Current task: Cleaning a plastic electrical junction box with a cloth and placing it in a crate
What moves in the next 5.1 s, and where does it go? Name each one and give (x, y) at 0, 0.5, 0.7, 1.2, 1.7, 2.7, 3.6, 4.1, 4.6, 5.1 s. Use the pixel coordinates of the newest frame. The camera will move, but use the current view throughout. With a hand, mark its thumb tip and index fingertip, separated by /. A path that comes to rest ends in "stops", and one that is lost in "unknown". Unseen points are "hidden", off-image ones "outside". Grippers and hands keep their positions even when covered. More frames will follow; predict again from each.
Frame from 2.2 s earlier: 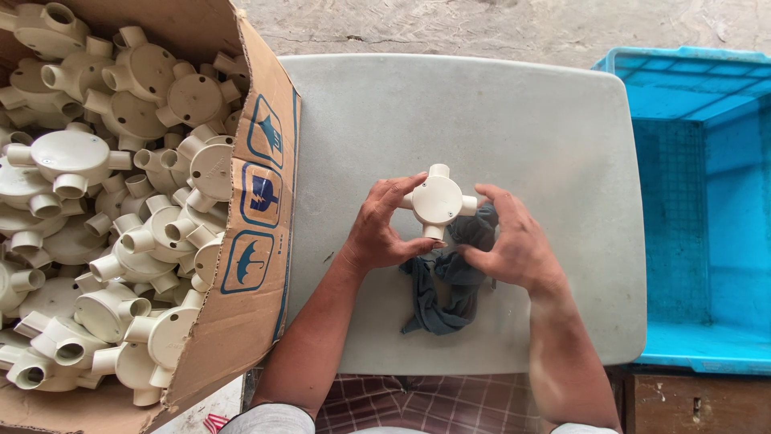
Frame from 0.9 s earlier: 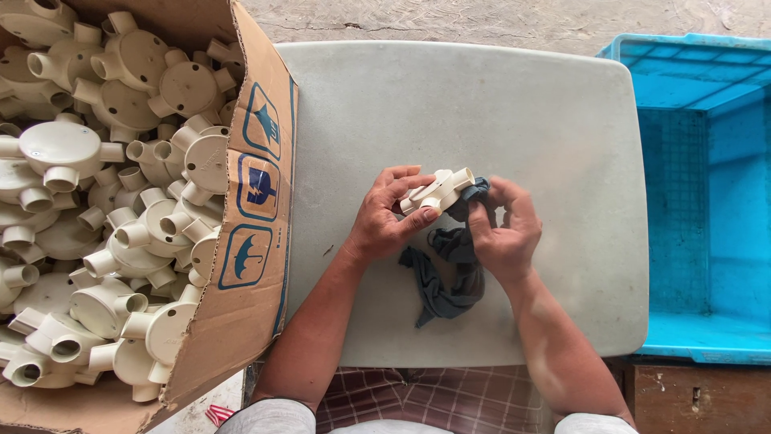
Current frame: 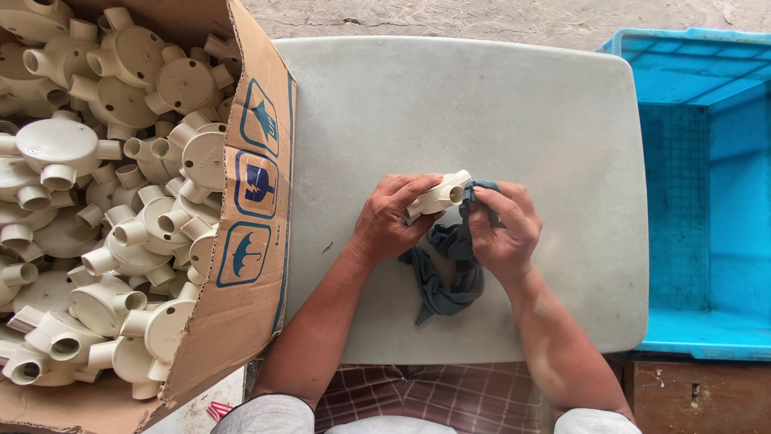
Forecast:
white round plastic junction box: (438, 197) (431, 187) (431, 185) (425, 180) (428, 183) (424, 175) (419, 200) (414, 189) (418, 199) (409, 181)
dark blue-grey cloth: (452, 256) (449, 261) (450, 261) (445, 260) (445, 265) (432, 273) (436, 268) (432, 269) (435, 274) (433, 262)
left hand: (442, 213)/(441, 181) (436, 208)/(442, 177) (433, 208)/(440, 179) (430, 202)/(432, 176) (422, 204)/(436, 188) (431, 204)/(429, 193) (429, 220)/(418, 189) (425, 209)/(412, 154) (421, 216)/(414, 176) (411, 183)/(382, 152)
right hand: (474, 200)/(475, 190) (461, 210)/(455, 197) (464, 207)/(459, 198) (454, 206)/(452, 199) (456, 216)/(461, 206) (447, 210)/(459, 205) (456, 206)/(463, 201) (446, 215)/(454, 195) (452, 225)/(459, 214) (425, 236)/(457, 192)

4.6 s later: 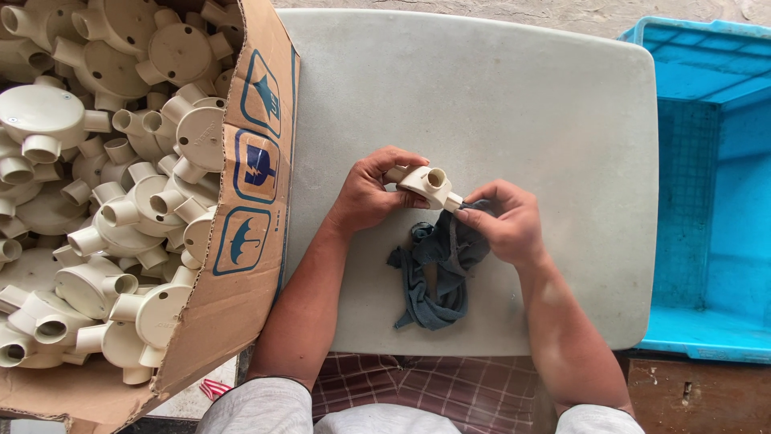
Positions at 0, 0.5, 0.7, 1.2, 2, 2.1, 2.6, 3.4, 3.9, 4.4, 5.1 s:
white round plastic junction box: (425, 187) (416, 168) (420, 168) (422, 167) (422, 170) (420, 172) (419, 177) (418, 175) (424, 187) (413, 173) (416, 168)
left hand: (428, 205)/(422, 162) (419, 170)/(389, 136) (422, 171)/(385, 130) (419, 168)/(394, 130) (437, 202)/(419, 143) (433, 206)/(420, 141) (436, 204)/(423, 148) (438, 207)/(422, 149) (440, 219)/(435, 160) (424, 202)/(424, 143) (427, 193)/(423, 136)
right hand: (458, 216)/(467, 204) (431, 226)/(467, 182) (452, 205)/(458, 192) (447, 218)/(462, 202) (448, 209)/(452, 196) (448, 216)/(449, 204) (463, 204)/(460, 191) (451, 206)/(459, 194) (462, 214)/(465, 206) (444, 208)/(444, 196) (452, 208)/(470, 183)

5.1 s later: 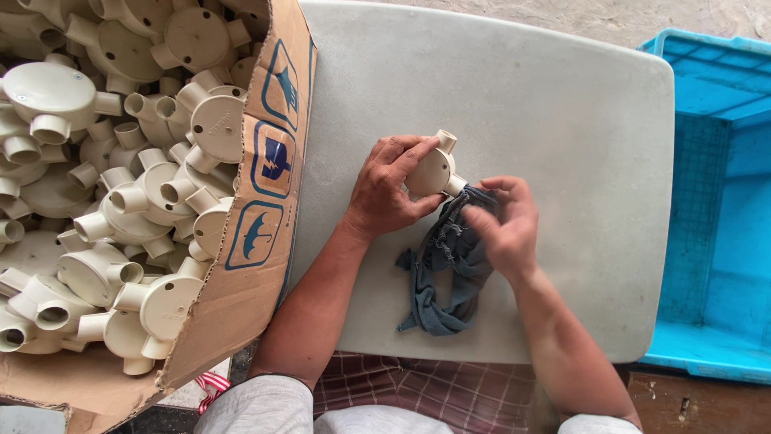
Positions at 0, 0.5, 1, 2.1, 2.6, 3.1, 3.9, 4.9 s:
dark blue-grey cloth: (449, 259) (454, 262) (449, 264) (454, 260) (452, 262) (451, 257) (470, 257) (456, 257)
left hand: (441, 196)/(441, 139) (444, 202)/(442, 145) (442, 196)/(436, 141) (439, 199)/(438, 144) (439, 201)/(440, 148) (439, 197)/(435, 142) (429, 202)/(435, 148) (433, 221)/(446, 171)
right hand: (465, 213)/(484, 188) (467, 208)/(473, 191) (439, 218)/(460, 178) (475, 194)/(481, 180) (467, 207)/(473, 192) (450, 219)/(474, 182) (501, 207)/(496, 187) (465, 202)/(471, 191)

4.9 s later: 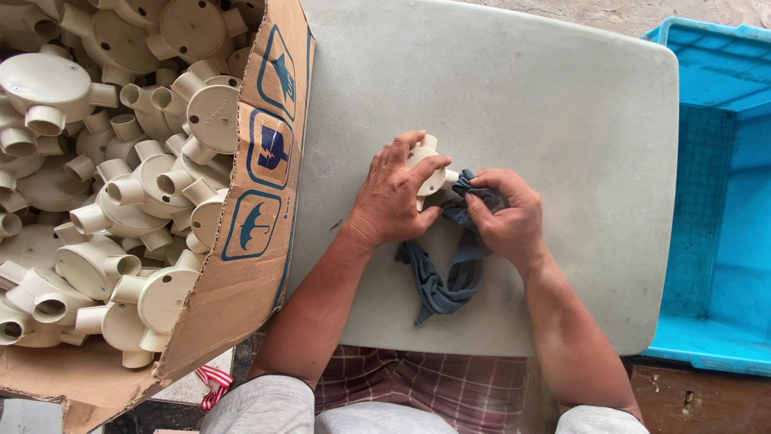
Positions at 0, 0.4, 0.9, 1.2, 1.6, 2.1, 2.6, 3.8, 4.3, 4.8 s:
white round plastic junction box: (426, 170) (430, 179) (432, 180) (438, 187) (427, 173) (432, 178) (435, 185) (426, 170) (433, 174) (435, 168)
left hand: (434, 213)/(446, 162) (440, 207)/(446, 158) (448, 210)/(449, 161) (451, 218)/(456, 170) (448, 197)/(441, 150) (452, 206)/(449, 157) (454, 214)/(455, 167) (440, 197)/(440, 149) (444, 205)/(452, 149) (445, 199)/(452, 143)
right hand: (466, 193)/(472, 183) (468, 200)/(474, 188) (470, 200)/(474, 194) (472, 204)/(481, 196) (467, 198)/(467, 187) (469, 202)/(472, 195) (465, 209)/(477, 195) (461, 213)/(466, 189) (471, 208)/(467, 194) (469, 202)/(477, 183)

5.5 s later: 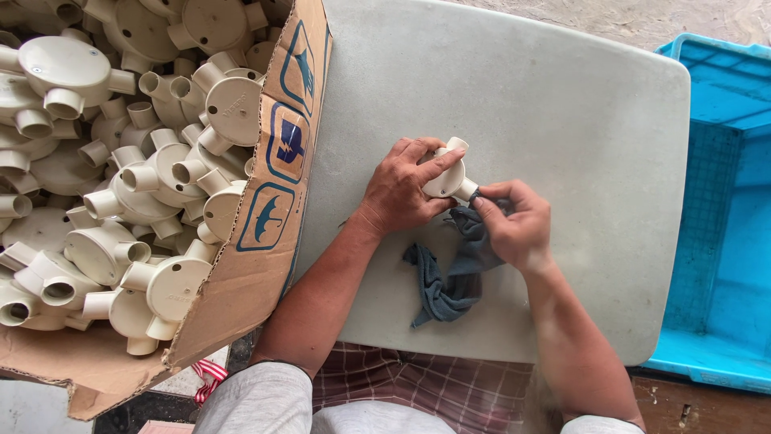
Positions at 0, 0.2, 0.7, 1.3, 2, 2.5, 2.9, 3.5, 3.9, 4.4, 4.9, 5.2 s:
dark blue-grey cloth: (460, 259) (467, 255) (455, 260) (454, 251) (480, 249) (481, 235) (467, 244) (467, 244) (469, 245) (467, 248) (468, 255) (462, 253)
left hand: (454, 204)/(463, 152) (455, 199)/(468, 150) (451, 201)/(458, 145) (447, 197)/(452, 137) (456, 218)/(469, 163) (456, 208)/(462, 157) (433, 216)/(461, 177) (441, 209)/(451, 158) (439, 201)/(454, 157) (443, 207)/(460, 167) (448, 211)/(466, 185) (450, 207)/(472, 181)
right hand: (475, 203)/(481, 194) (481, 201)/(485, 193) (479, 200)/(478, 190) (465, 211)/(472, 185) (497, 222)/(495, 208) (500, 201)/(498, 173) (469, 203)/(477, 180) (481, 202)/(480, 184) (493, 200)/(493, 191) (477, 206)/(478, 196) (478, 211)/(482, 203) (473, 207)/(472, 203)

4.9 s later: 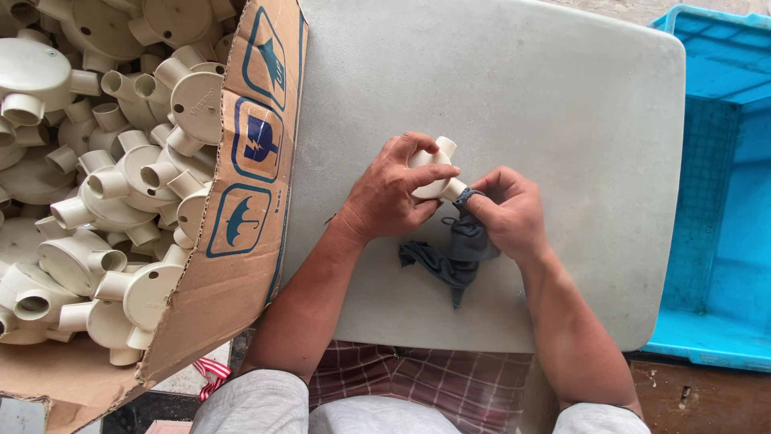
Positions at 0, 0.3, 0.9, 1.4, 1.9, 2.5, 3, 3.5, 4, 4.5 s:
white round plastic junction box: (431, 174) (429, 170) (437, 172) (433, 169) (428, 161) (426, 165) (429, 169) (431, 169) (425, 159) (436, 175)
left hand: (437, 203)/(453, 176) (438, 198)/(459, 171) (443, 197)/(463, 182) (441, 193)/(455, 169) (446, 182)/(439, 156) (430, 196)/(442, 152) (440, 198)/(447, 155) (446, 200)/(454, 147) (444, 190)/(440, 133) (446, 204)/(460, 158)
right hand: (467, 201)/(472, 193) (462, 197)/(460, 194) (465, 192)/(474, 183) (463, 194)/(467, 187) (457, 202)/(464, 176) (459, 207)/(458, 196) (458, 197)/(465, 191) (466, 197)/(470, 186) (456, 195)/(462, 180) (469, 206)/(476, 202)

